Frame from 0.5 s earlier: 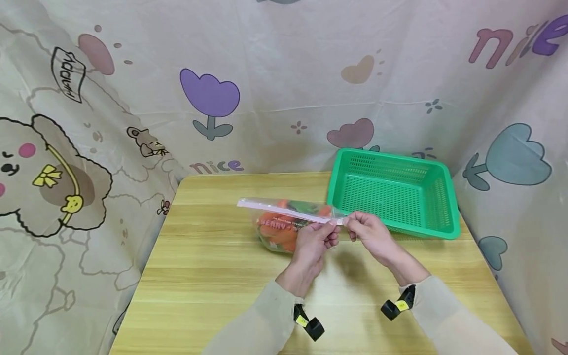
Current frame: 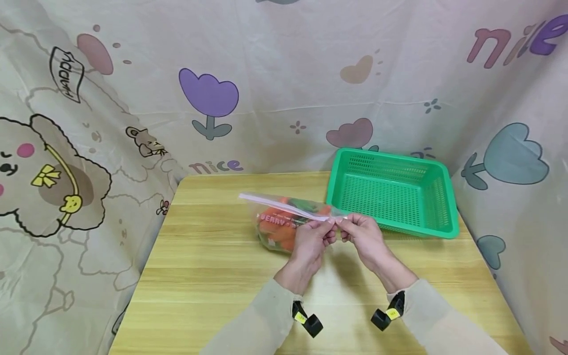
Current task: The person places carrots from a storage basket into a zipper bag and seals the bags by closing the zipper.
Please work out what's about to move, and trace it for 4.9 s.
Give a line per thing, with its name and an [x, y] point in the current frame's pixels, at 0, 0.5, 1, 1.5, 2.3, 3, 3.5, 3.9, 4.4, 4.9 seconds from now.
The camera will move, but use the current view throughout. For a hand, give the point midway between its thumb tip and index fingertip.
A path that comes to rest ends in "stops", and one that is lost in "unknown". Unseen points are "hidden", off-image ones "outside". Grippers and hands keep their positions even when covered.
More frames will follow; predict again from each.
clear zipper bag of carrots: [289, 224] [297, 222] [298, 221] [300, 221] [300, 222] [301, 222] [301, 223] [299, 224] stops
left hand: [331, 221] [311, 209] [308, 214] [310, 215] [304, 212] [286, 210] [274, 208] [262, 207] [249, 205] [242, 206]
right hand: [334, 224] [339, 214] [340, 216] [343, 216] [343, 215] [344, 214] [345, 213] stops

